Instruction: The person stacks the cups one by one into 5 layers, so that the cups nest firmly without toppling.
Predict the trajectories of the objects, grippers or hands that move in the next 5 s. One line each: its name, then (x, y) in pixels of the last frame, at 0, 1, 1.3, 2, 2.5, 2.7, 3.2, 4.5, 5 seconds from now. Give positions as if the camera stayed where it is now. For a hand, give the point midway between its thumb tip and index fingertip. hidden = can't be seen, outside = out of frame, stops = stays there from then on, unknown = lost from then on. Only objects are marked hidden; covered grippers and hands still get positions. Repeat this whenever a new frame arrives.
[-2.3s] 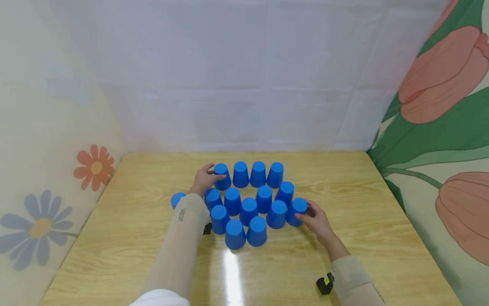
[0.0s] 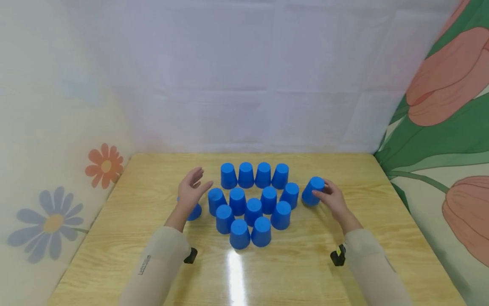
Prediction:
blue plastic cup: (313, 191) (304, 179) (301, 179) stops
blue plastic cup: (193, 210) (193, 210) (193, 210) (193, 210) (189, 208) (189, 208) (189, 207) (178, 181) (187, 169)
left hand: (193, 173) (165, 191) (166, 195) (170, 197) (172, 198) (173, 199) (172, 198) (164, 172) (172, 162)
right hand: (298, 184) (290, 172) (287, 173) (285, 172) (283, 172) (285, 173) (286, 172) (292, 180) (292, 193)

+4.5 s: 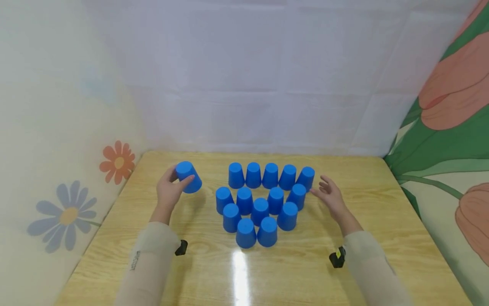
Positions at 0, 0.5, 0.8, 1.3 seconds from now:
blue plastic cup: (189, 177) (197, 167) (206, 162) (223, 155)
left hand: (173, 170) (182, 160) (191, 155) (207, 147)
right hand: (300, 181) (299, 194) (295, 200) (289, 208)

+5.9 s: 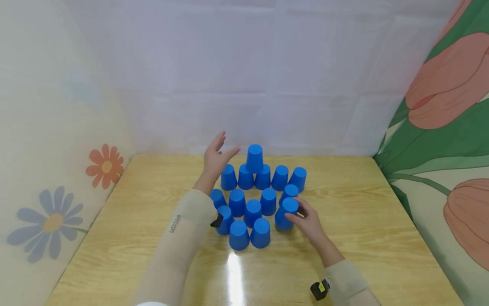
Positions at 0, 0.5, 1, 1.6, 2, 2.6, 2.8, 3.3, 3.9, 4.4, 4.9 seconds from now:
blue plastic cup: (287, 213) (289, 209) (288, 200) (286, 185) (284, 178) (282, 172) (281, 169) (278, 163) (276, 160) stops
left hand: (217, 139) (211, 151) (217, 179) (224, 207) (224, 217) (225, 223) (226, 223) (225, 227) stops
right hand: (272, 203) (275, 199) (274, 191) (272, 178) (270, 171) (267, 164) (266, 161) (263, 155) (260, 152) (260, 152) (263, 149)

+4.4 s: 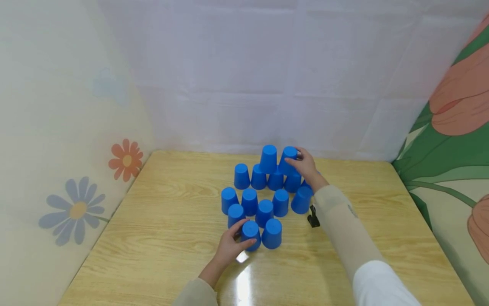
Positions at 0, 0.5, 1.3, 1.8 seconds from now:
right hand: (274, 152) (277, 150) (279, 163) (277, 188)

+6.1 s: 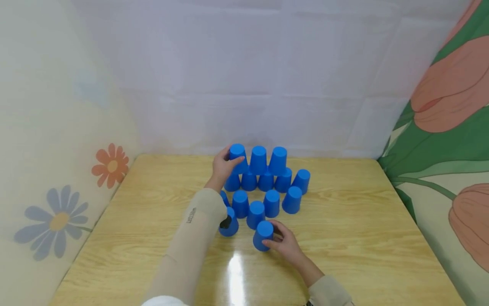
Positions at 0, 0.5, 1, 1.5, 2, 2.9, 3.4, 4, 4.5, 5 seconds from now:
blue plastic cup: (264, 235) (264, 235) (263, 235) (263, 235) (269, 227) (273, 212) (284, 194) (302, 177) (301, 168) (300, 164)
left hand: (223, 150) (223, 151) (225, 152) (222, 150) (219, 147) (207, 169) (200, 180) (200, 191) (202, 195) (202, 197)

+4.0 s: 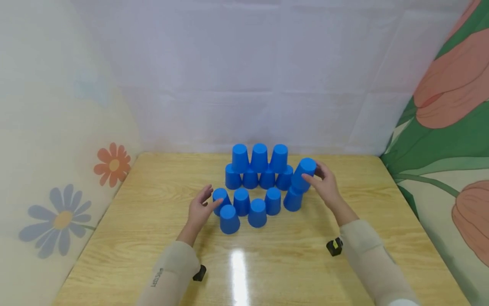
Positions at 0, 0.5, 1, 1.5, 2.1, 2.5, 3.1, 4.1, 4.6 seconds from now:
blue plastic cup: (303, 175) (302, 165) (301, 162) stops
blue plastic cup: (222, 201) (222, 201) (222, 200) (222, 200) (221, 201) (220, 201) (216, 200) (204, 182) (200, 169)
left hand: (202, 189) (203, 193) (204, 196) (204, 197) (205, 197) (205, 197) (201, 195) (189, 177) (184, 164)
right hand: (289, 167) (286, 158) (286, 155) (285, 154) (284, 154) (285, 153) (289, 156) (289, 179) (281, 188)

